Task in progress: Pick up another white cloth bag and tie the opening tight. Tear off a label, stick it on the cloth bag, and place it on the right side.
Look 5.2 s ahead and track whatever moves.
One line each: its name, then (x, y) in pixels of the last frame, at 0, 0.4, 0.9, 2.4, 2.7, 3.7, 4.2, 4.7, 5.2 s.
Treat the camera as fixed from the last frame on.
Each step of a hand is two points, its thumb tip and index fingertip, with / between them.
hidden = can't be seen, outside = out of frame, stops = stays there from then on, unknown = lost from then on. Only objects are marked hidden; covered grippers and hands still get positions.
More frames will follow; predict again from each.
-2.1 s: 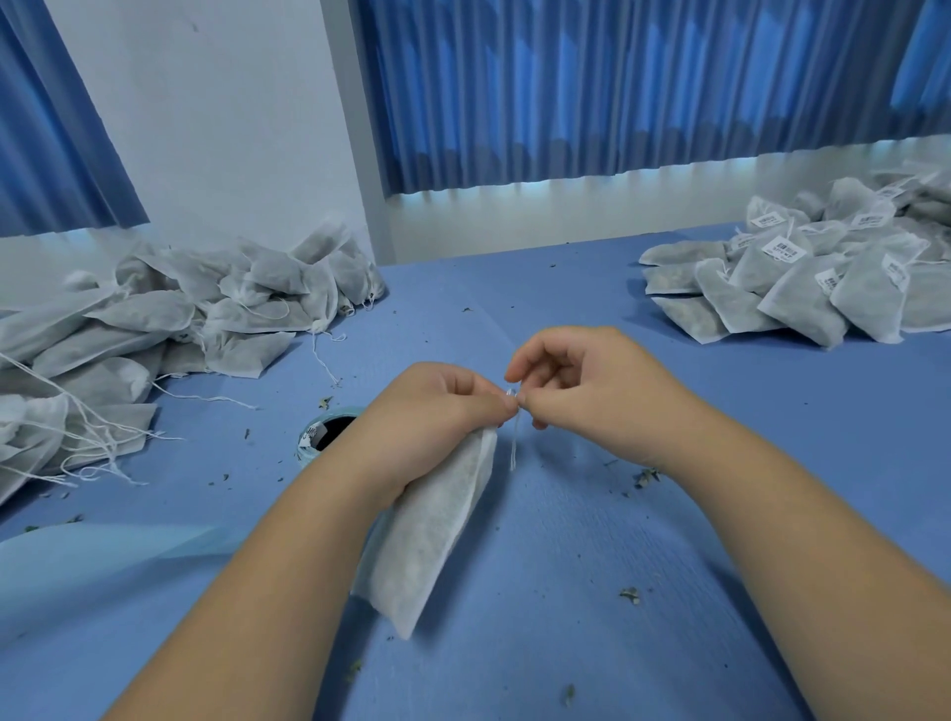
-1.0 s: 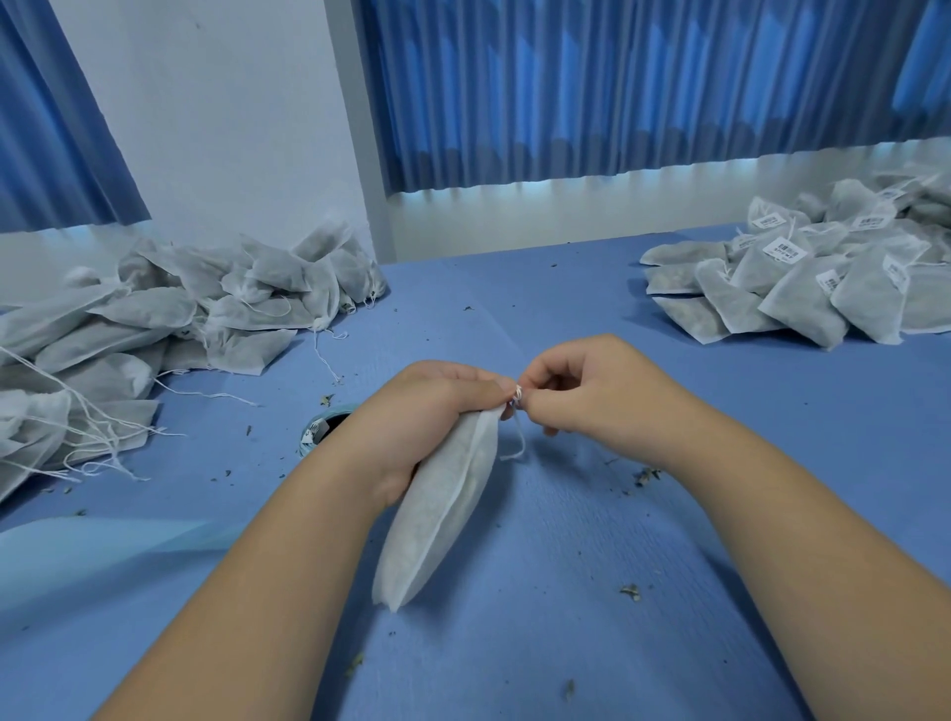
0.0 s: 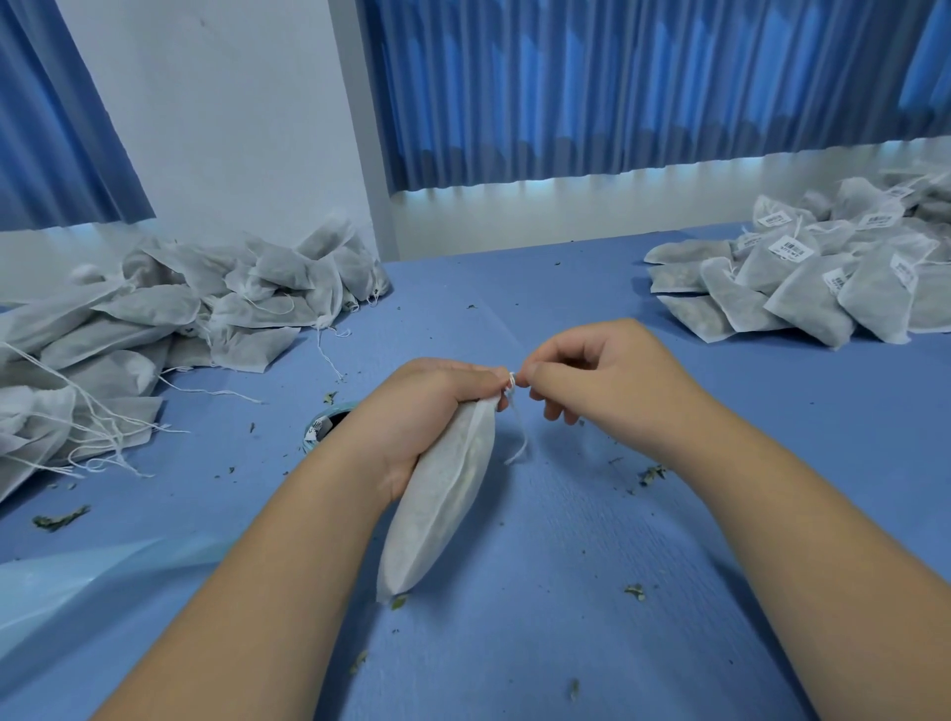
white cloth drawstring bag: (440, 491) (444, 496) (442, 496) (525, 491) (532, 452) (420, 408) (354, 477) (290, 513) (289, 506)
roll of labels on blue backing: (322, 430) (322, 430) (322, 430) (322, 430) (322, 430) (322, 430) (322, 430) (346, 457) (332, 446)
left hand: (509, 386)/(510, 409) (509, 383)/(512, 399) (504, 377)/(509, 389) (558, 384)/(557, 400) (552, 383)/(527, 415) (406, 364)/(401, 389) (308, 426)/(309, 447) (248, 447)/(252, 470) (250, 457)/(244, 477)
right hand: (524, 372)/(516, 390) (513, 383)/(503, 392) (536, 371)/(538, 390) (609, 297)/(635, 306) (594, 271)/(621, 287) (495, 391)/(477, 385) (428, 468)/(399, 429) (381, 460)/(341, 418) (379, 478)/(353, 448)

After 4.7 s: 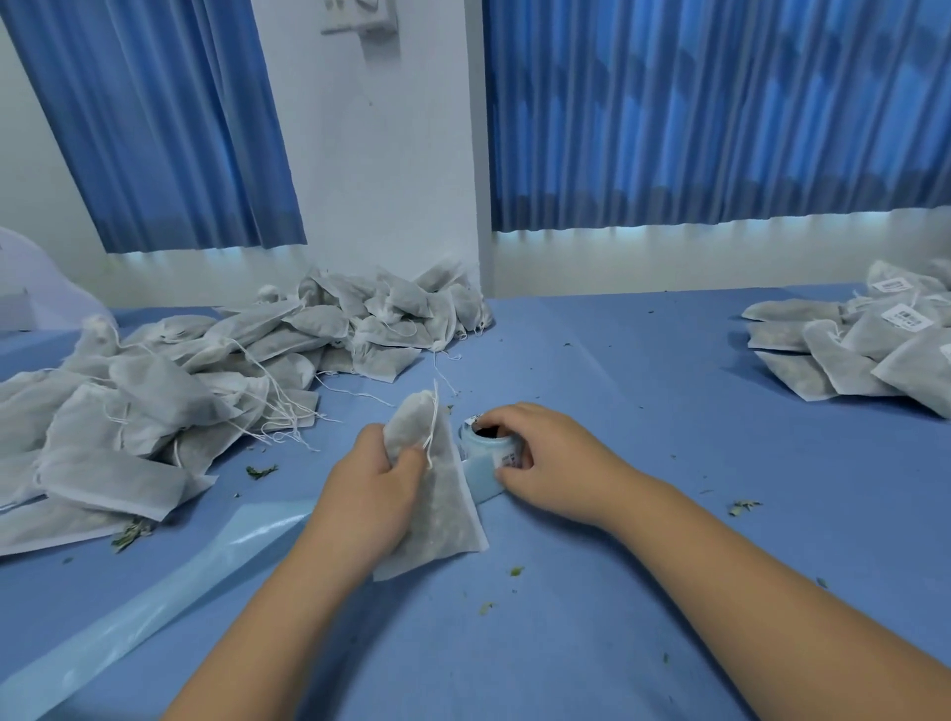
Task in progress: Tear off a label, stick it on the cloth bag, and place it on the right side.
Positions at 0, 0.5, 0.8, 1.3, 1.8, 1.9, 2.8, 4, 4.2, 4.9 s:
white cloth drawstring bag: (434, 491) (435, 484) (435, 487) (441, 492) (435, 491) (435, 490) (429, 488) (426, 490) (425, 489) (468, 484)
roll of labels on blue backing: (489, 450) (485, 439) (489, 438) (488, 440) (487, 441) (486, 441) (489, 444) (488, 447) (489, 446) (511, 430)
white barcode label: hidden hidden hidden (498, 467) (501, 474) (503, 476) (517, 482) (535, 485) (541, 485) (598, 443)
left hand: (411, 435)/(409, 453) (411, 443)/(407, 457) (410, 445)/(403, 458) (420, 449)/(412, 462) (410, 451)/(405, 464) (407, 452)/(402, 466) (397, 453)/(394, 463) (393, 454)/(392, 460) (391, 453)/(389, 459) (449, 444)/(448, 454)
right hand: (499, 463)/(471, 424) (499, 476)/(482, 448) (494, 475)/(493, 472) (498, 473)/(493, 482) (513, 475)/(493, 463) (516, 480)/(500, 459) (540, 491)/(515, 482) (566, 487)/(518, 480) (573, 480)/(528, 480) (617, 452)/(583, 438)

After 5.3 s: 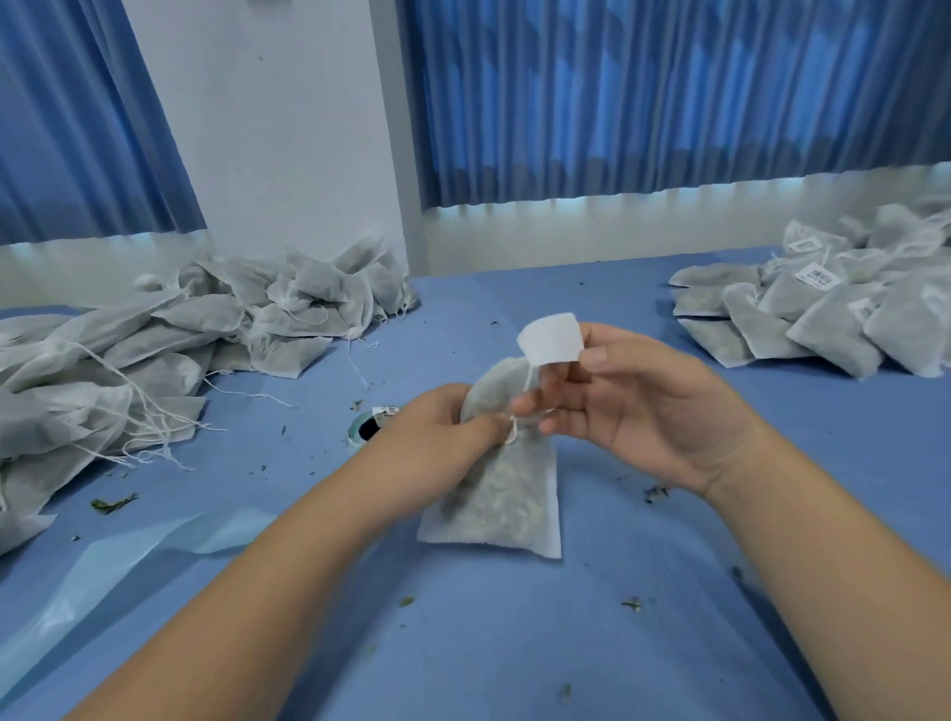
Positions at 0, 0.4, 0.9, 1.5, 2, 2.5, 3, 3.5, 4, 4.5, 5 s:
white cloth drawstring bag: (505, 476) (548, 473) (531, 469) (510, 466) (510, 468) (512, 454) (522, 461) (523, 459) (562, 398) outside hidden
white barcode label: (550, 339) (536, 340) (536, 355) (518, 401) (522, 413) (515, 397) (517, 421) (517, 415) (560, 352) outside hidden
left hand: (507, 412)/(506, 430) (547, 433)/(558, 432) (533, 459)/(555, 439) (517, 437)/(558, 420) (514, 393)/(557, 422) (516, 394)/(533, 396) (519, 371)/(528, 409) (507, 372)/(536, 406) (532, 318)/(556, 363) (722, 281)/(765, 323) (697, 306)/(713, 311)
right hand: (570, 368)/(529, 361) (560, 366)/(530, 359) (558, 373)/(536, 359) (557, 406)/(524, 409) (560, 421)/(523, 419) (517, 404)/(518, 403) (515, 416)/(530, 419) (516, 402)/(499, 421) (553, 386)/(541, 408) (930, 315)/(937, 310) (751, 351)/(742, 353)

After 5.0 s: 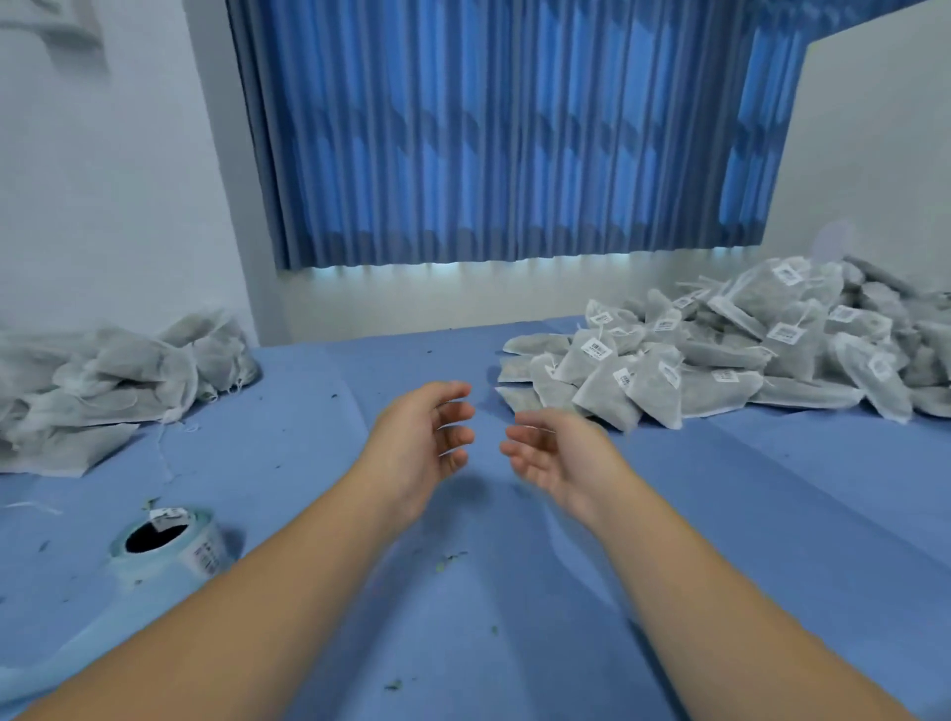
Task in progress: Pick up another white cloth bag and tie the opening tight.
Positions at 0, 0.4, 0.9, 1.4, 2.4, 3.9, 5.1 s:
white cloth drawstring bag: (82, 447) (82, 447) (82, 447) (87, 441) (378, 416) (323, 451) (321, 543)
left hand: (460, 390)/(471, 394) (183, 434)/(186, 445) (36, 507)/(68, 466) (61, 483)/(73, 471) (340, 460)/(363, 472) (314, 427)/(322, 436) (335, 444)/(350, 459)
right hand: (518, 422)/(512, 424) (251, 438)/(237, 435) (199, 450)/(188, 466) (193, 451)/(184, 470) (379, 392)/(360, 400) (353, 435)/(352, 472) (340, 451)/(347, 472)

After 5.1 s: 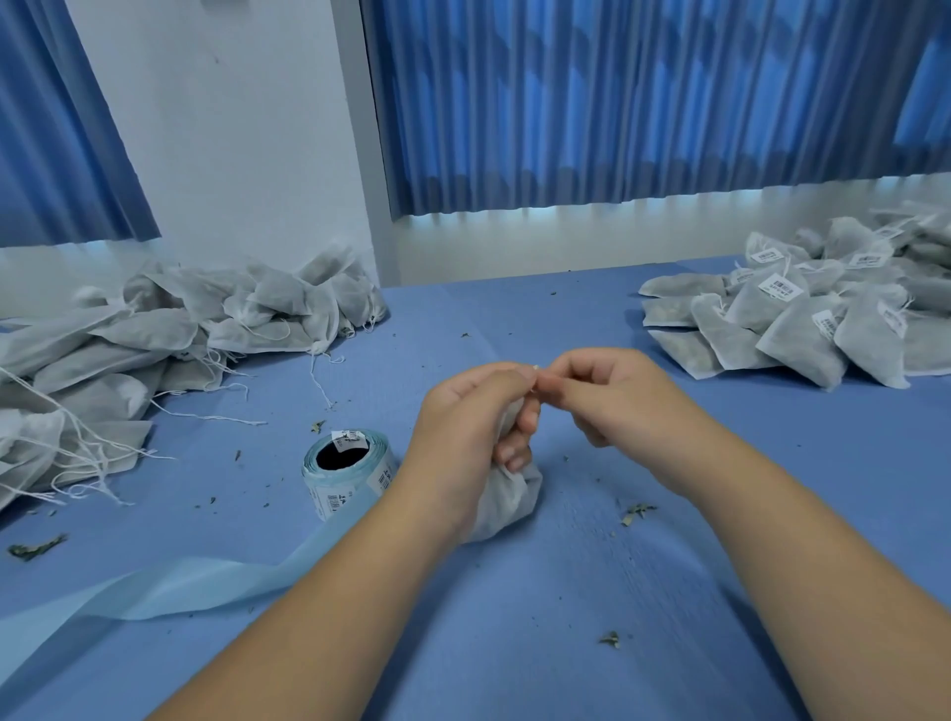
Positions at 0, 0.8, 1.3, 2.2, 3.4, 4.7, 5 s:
white cloth drawstring bag: (502, 479) (476, 499) (477, 500) (460, 481) (463, 495) (468, 507) (468, 509)
left hand: (530, 374)/(555, 390) (543, 398)/(554, 433) (542, 417)/(557, 439) (504, 397)/(503, 413) (534, 420)/(527, 427) (531, 417)/(523, 435) (529, 410)/(527, 435)
right hand: (527, 383)/(539, 406) (561, 364)/(557, 388) (551, 390)/(544, 413) (519, 400)/(515, 416) (549, 425)/(543, 430) (546, 429)/(534, 436) (539, 426)/(539, 440)

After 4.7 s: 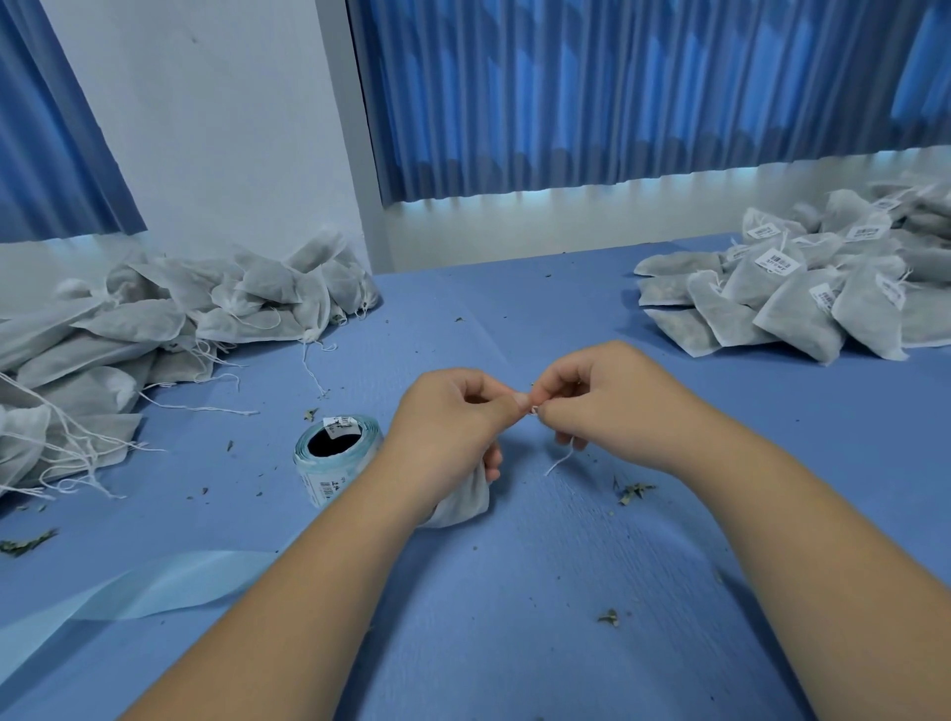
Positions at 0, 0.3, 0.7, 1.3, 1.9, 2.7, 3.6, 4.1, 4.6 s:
white cloth drawstring bag: (464, 491) (464, 492) (461, 483) (458, 478) (458, 476) (455, 480) (453, 481) (550, 484) (539, 503)
left hand: (526, 397)/(518, 416) (523, 391)/(522, 416) (521, 395)/(528, 411) (522, 391)/(519, 408) (515, 381)/(508, 404) (513, 382)/(507, 397) (503, 365)/(501, 387) (555, 437)/(564, 428) (583, 451)/(572, 448)
right hand: (542, 410)/(529, 416) (534, 407)/(535, 421) (531, 399)/(530, 414) (523, 392)/(530, 401) (526, 382)/(529, 407) (557, 354)/(568, 367) (553, 370)/(595, 372) (639, 289)/(657, 298) (626, 278)/(646, 291)

